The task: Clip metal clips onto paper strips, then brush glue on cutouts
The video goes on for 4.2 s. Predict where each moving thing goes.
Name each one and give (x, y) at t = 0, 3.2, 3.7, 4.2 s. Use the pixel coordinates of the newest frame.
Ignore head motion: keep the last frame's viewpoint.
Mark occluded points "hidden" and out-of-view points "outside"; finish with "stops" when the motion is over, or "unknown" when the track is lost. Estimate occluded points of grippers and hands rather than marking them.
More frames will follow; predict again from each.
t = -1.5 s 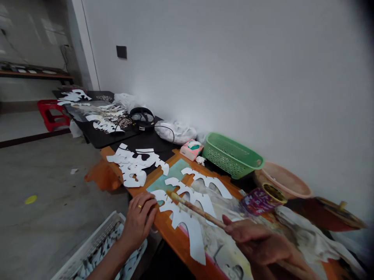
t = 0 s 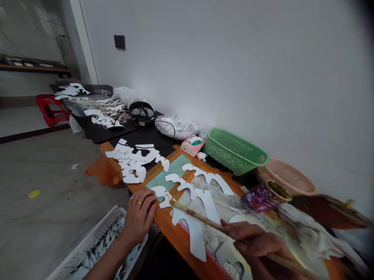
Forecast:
long wooden glue brush: (228, 231) hidden (197, 214) (197, 215)

